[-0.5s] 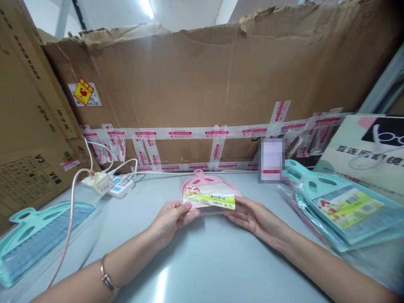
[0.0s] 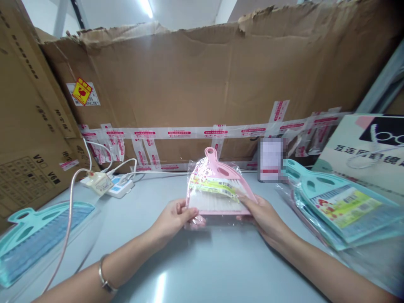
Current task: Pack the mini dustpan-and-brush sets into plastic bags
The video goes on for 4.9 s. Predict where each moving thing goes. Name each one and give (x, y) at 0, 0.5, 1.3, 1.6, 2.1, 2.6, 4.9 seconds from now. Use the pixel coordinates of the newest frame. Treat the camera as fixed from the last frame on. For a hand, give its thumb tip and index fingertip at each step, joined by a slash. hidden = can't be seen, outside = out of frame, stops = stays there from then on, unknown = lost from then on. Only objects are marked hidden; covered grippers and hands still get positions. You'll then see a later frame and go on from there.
pink dustpan and brush set: (218, 187) (211, 189) (207, 178) (207, 174) (209, 173) (209, 178) (241, 170)
clear plastic bag: (218, 189) (211, 190) (208, 179) (207, 175) (210, 176) (209, 179) (90, 152)
yellow-green paper label: (215, 188) (210, 189) (207, 184) (204, 183) (209, 187) (208, 192) (245, 209)
left hand: (203, 209)/(203, 210) (197, 201)/(194, 215) (187, 207)/(188, 199) (183, 200)/(185, 196) (185, 195)/(171, 173) (185, 199)/(179, 184) (95, 146)/(58, 124)
right hand: (231, 193)/(231, 192) (230, 199)/(230, 199) (247, 198)/(235, 183) (234, 242)/(229, 186) (240, 196)/(252, 169) (243, 196)/(246, 172) (262, 170)/(262, 166)

